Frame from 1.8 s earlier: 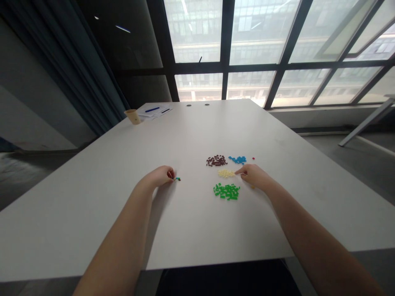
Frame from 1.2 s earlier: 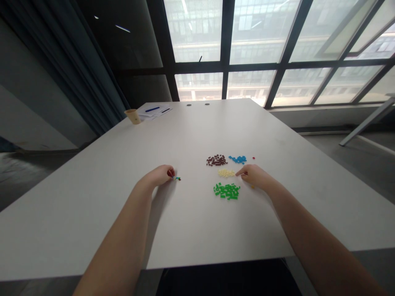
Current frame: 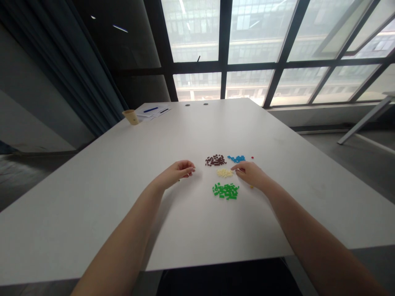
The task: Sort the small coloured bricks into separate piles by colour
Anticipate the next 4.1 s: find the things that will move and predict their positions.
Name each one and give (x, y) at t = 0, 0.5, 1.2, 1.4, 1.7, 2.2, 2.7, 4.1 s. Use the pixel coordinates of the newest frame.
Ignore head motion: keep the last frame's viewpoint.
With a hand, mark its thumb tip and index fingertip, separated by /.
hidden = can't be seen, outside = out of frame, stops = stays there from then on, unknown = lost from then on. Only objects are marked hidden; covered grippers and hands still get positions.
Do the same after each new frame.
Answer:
small white brick: (194, 172) (215, 175) (226, 169) (247, 169) (241, 172) hidden hidden hidden
left hand: (196, 169)/(194, 171) (215, 177)/(213, 177) (216, 177)/(214, 174) (213, 176)/(210, 171) stops
right hand: (238, 171)/(231, 171) (220, 174)/(216, 173) (228, 168)/(227, 170) (249, 167)/(248, 170) (243, 171)/(241, 173) (237, 168)/(234, 170) (241, 173)/(234, 174) (243, 173)/(234, 176)

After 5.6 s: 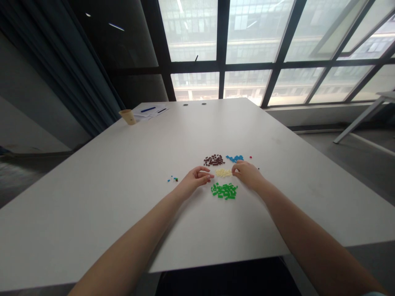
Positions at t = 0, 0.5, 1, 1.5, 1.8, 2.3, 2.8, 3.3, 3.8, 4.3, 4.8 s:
small blue brick: (168, 181) (168, 181) (170, 181) (183, 179) (192, 178) (212, 176) (214, 175) (241, 157) (243, 162) hidden hidden
small brown brick: (177, 179) (177, 179) (177, 179) (177, 179) (177, 179) (177, 179) (177, 179) (178, 178) (179, 177) (180, 175) (191, 174)
left hand: (212, 177)/(209, 172) (174, 164)/(173, 163) (170, 183)/(170, 181) (172, 174)/(175, 173) (185, 172)/(189, 170) (210, 177)/(213, 168) (210, 176)/(211, 169) (186, 179)/(184, 175) (178, 180)/(183, 178) (174, 178)/(182, 175) (193, 175)/(192, 171)
right hand: (234, 173)/(232, 175) (233, 177)/(238, 176) (231, 174)/(232, 175) (235, 174)/(235, 174) (232, 172)/(232, 174) (215, 178)/(213, 175) (216, 176)/(215, 177) (243, 158)/(242, 157) (246, 161)/(244, 161) (246, 158)/(245, 159) (237, 162)/(235, 162)

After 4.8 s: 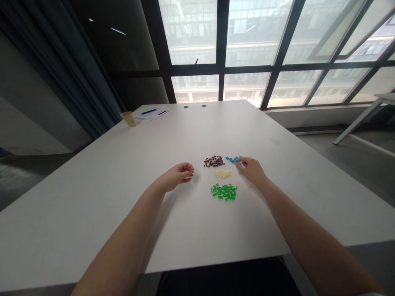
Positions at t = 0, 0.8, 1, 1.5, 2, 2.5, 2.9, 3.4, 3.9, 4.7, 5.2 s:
small brown brick: (192, 174) (212, 177) (214, 174) (216, 172) (214, 164) (205, 158) hidden hidden hidden hidden hidden
small light blue brick: (173, 176) (173, 176) (173, 176) (173, 176) hidden hidden hidden hidden (212, 175) (212, 176) (244, 163)
left hand: (193, 175)/(193, 172) (213, 176)/(209, 173) (213, 175)/(209, 174) (213, 176)/(209, 175) (178, 174)/(178, 171) (171, 180)/(175, 178) (177, 172)/(179, 169) (209, 176)/(205, 169) (212, 176)/(209, 169) (213, 177)/(211, 170) (203, 169)/(200, 164)
right hand: (237, 163)/(235, 163) (214, 179)/(212, 178) (217, 175)/(214, 176) (219, 174)/(217, 174) (215, 164)/(214, 165) (208, 156)/(207, 156) (215, 152)/(213, 153) (221, 173)/(216, 172) (216, 177)/(213, 175) (215, 178)/(212, 178) (247, 161)/(245, 161)

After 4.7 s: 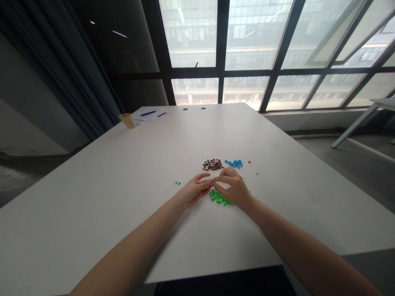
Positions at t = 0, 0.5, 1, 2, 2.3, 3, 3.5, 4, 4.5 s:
small light blue brick: (212, 182) (244, 167) hidden hidden hidden hidden hidden hidden hidden
small white brick: hidden hidden hidden (187, 173) (205, 177) (218, 179) (227, 173) (240, 177) (240, 176)
left hand: (212, 182)/(210, 175) (202, 173)/(199, 169) (186, 163)/(183, 161) (187, 173)/(186, 173) (206, 178)/(203, 171) (211, 182)/(209, 173) (207, 183)/(207, 171) (174, 188)/(178, 186) (177, 183)/(179, 183)
right hand: (214, 183)/(211, 183) (246, 165)/(245, 165) (249, 163)/(247, 162) (242, 162)/(244, 169) (240, 164)/(241, 169) (222, 180)/(218, 176) (229, 173)/(228, 175) (242, 177)/(240, 177) (242, 173)/(241, 174)

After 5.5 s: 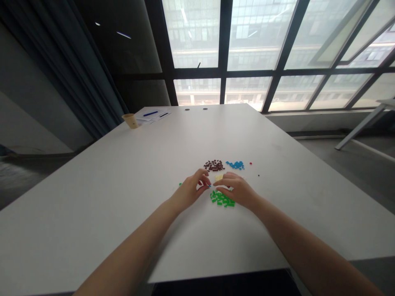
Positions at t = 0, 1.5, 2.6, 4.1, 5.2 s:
small blue brick: (210, 186) (246, 168) hidden hidden hidden
small white brick: hidden (172, 181) (230, 174) (232, 173) hidden
left hand: (208, 186)/(209, 178) (170, 183)/(171, 181) (210, 184)/(210, 175) (210, 183)/(207, 170) (179, 185)/(182, 184)
right hand: (217, 189)/(214, 187) (250, 169)/(246, 168) (233, 174)/(230, 174) (234, 174)/(232, 176) (251, 171)/(245, 172)

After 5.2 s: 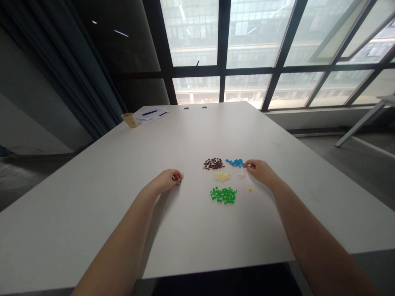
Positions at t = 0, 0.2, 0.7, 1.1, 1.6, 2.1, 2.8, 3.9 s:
small green brick: (180, 182) (180, 181) (200, 171) (212, 179) (214, 180) (217, 177) hidden hidden
left hand: (179, 183)/(182, 181) (181, 182)/(182, 183) (199, 171)/(200, 167) (211, 181)/(209, 176) (212, 181)/(210, 179) (212, 185)/(210, 187) (206, 178)/(206, 180) (200, 178)/(201, 179)
right hand: (250, 168)/(244, 169) (249, 169)/(243, 169) (236, 170)/(230, 170) (216, 183)/(214, 180) (217, 182)/(216, 181) (221, 179)/(219, 179) (228, 184)/(223, 185) (239, 176)/(236, 178)

